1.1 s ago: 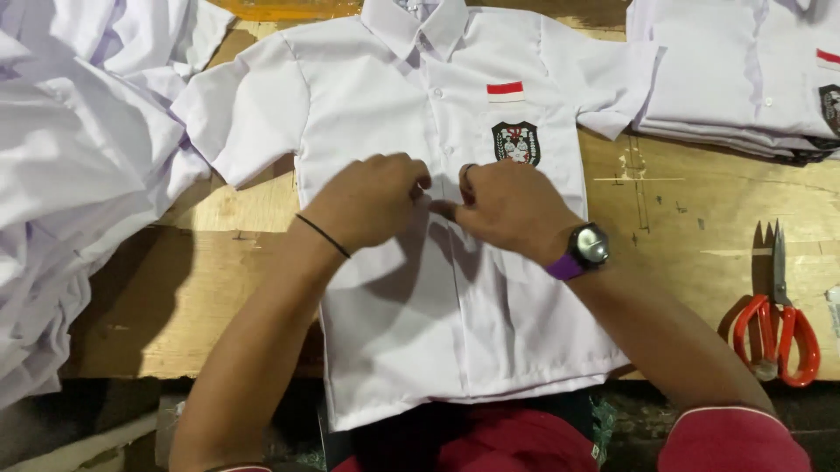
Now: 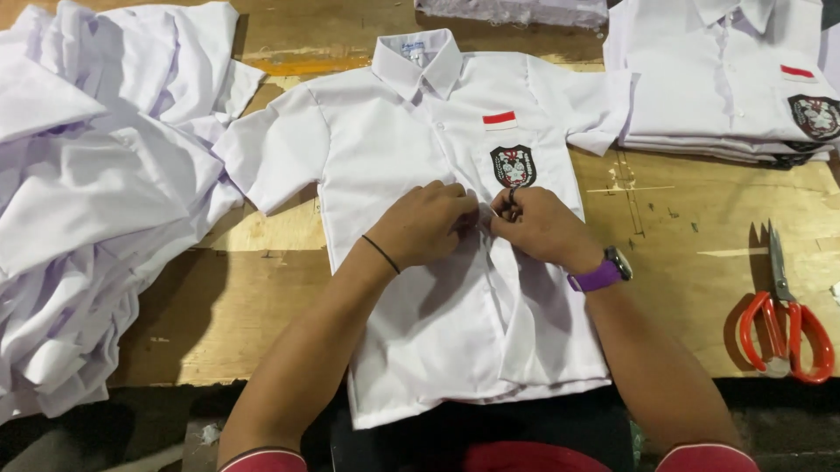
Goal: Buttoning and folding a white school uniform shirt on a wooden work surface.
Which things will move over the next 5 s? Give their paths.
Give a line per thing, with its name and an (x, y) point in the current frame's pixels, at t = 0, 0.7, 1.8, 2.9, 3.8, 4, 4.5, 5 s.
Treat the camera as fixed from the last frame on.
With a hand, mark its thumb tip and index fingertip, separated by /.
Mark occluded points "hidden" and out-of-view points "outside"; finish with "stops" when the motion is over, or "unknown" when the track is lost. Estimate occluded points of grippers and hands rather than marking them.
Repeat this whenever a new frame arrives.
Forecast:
left hand: (452, 234)/(471, 222) (457, 232)/(471, 211) (456, 234)/(463, 201) (460, 229)/(462, 191) (463, 219)/(458, 199) (460, 217)/(457, 197) (456, 218)/(454, 195) (452, 226)/(449, 197)
right hand: (485, 220)/(496, 224) (481, 231)/(479, 228) (479, 226)/(476, 218) (477, 227)/(474, 220) (472, 227)/(470, 218) (474, 227)/(469, 219) (472, 230)/(472, 217) (471, 232)/(465, 222)

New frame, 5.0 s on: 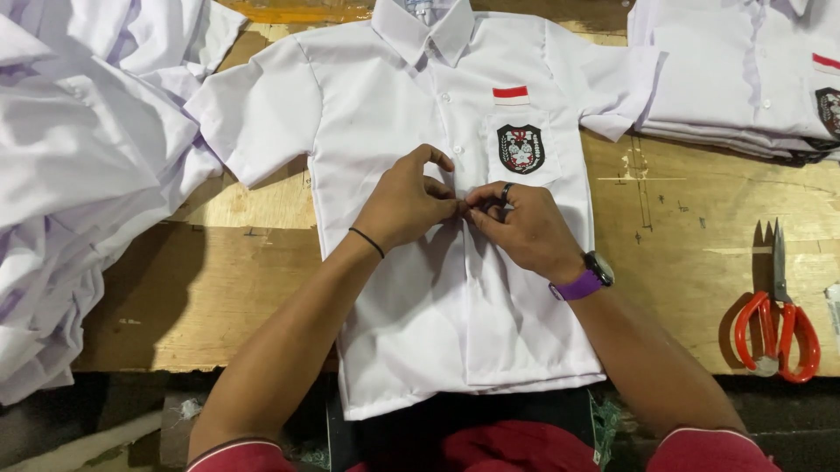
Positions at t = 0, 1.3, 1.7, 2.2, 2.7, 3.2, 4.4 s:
left hand: (454, 209)/(452, 176) (466, 205)/(450, 179) (457, 202)/(449, 171) (455, 197)/(433, 144) (457, 197)/(444, 142) (457, 193)/(439, 146) (456, 240)/(456, 197)

